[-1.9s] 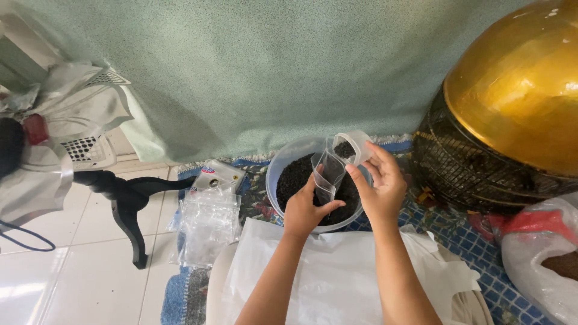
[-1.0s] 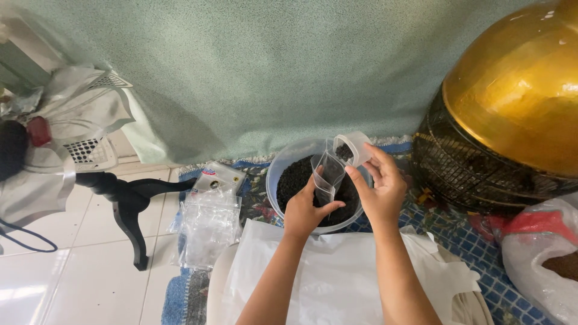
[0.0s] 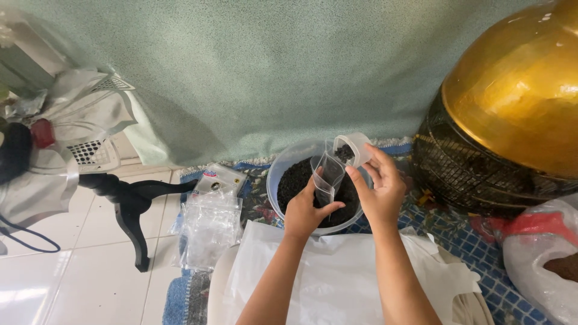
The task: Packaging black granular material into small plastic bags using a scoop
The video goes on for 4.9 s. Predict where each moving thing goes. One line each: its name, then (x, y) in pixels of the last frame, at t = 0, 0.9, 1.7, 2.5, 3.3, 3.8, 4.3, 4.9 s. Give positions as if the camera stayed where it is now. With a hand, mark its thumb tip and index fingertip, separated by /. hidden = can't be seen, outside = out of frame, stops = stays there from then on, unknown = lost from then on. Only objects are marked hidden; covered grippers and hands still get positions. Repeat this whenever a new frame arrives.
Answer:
small translucent plastic scoop: (352, 150) (352, 150) (353, 151) (354, 150) (351, 150) (350, 150) (354, 162) (340, 180)
small clear plastic bag: (327, 178) (327, 177) (326, 178) (326, 177) (326, 177) (325, 176) (315, 175) (294, 166)
left hand: (345, 205)/(318, 167) (345, 205)/(319, 167) (345, 205)/(318, 167) (345, 203)/(319, 166) (345, 204)/(318, 167) (345, 204)/(319, 167) (333, 190)/(308, 164) (311, 176)/(288, 166)
right hand: (347, 168)/(369, 146) (347, 168)/(368, 147) (348, 168)/(370, 147) (346, 167)/(367, 146) (345, 167)/(364, 146) (344, 167)/(370, 142) (347, 176)/(367, 155) (337, 194)/(345, 171)

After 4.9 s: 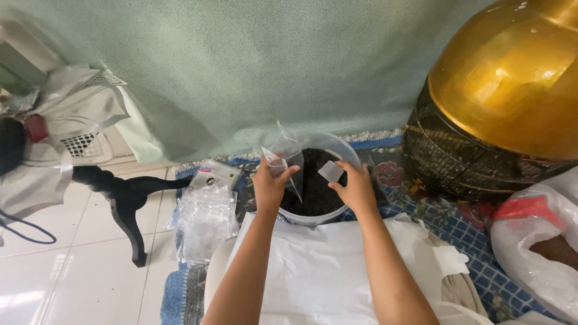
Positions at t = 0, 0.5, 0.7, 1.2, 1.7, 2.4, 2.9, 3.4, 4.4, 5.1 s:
small translucent plastic scoop: (331, 172) (320, 183) (313, 191) (296, 186) (295, 187) (291, 195) (306, 191) (301, 195) (308, 197) (310, 157)
small clear plastic bag: (285, 159) (278, 156) stops
right hand: (329, 185)/(336, 163) (322, 195)/(324, 174) (317, 203)/(317, 182) (297, 197)/(303, 181) (296, 197)/(306, 183) (300, 204)/(299, 187) (314, 197)/(313, 180) (306, 203)/(308, 185) (312, 201)/(313, 188) (323, 159)/(327, 141)

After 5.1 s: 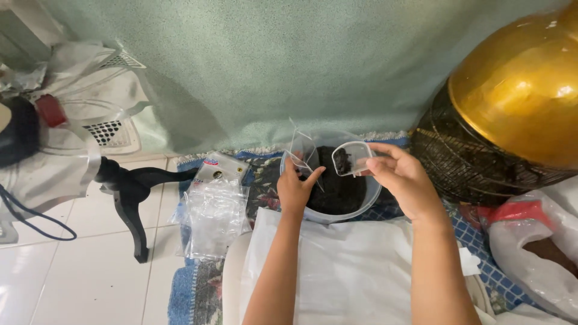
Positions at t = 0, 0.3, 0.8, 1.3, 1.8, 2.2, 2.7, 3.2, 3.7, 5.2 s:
small translucent plastic scoop: (352, 159) (381, 135) (414, 82) (367, 113) (361, 123) (366, 131) (370, 136) stops
small clear plastic bag: (303, 153) (304, 153) (311, 153) (337, 163) (335, 164) (339, 164) (345, 163) stops
left hand: (327, 171)/(299, 159) (324, 170)/(296, 160) (330, 172)/(302, 156) (349, 183)/(325, 173) (348, 189)/(324, 169) (354, 188)/(321, 152) (354, 185)/(330, 156) stops
right hand: (369, 162)/(368, 144) (405, 140)/(399, 129) (436, 90)/(431, 89) (374, 124)/(384, 107) (369, 133)/(384, 109) (371, 148)/(385, 124) (371, 152)/(384, 129) (371, 152)/(386, 130) stops

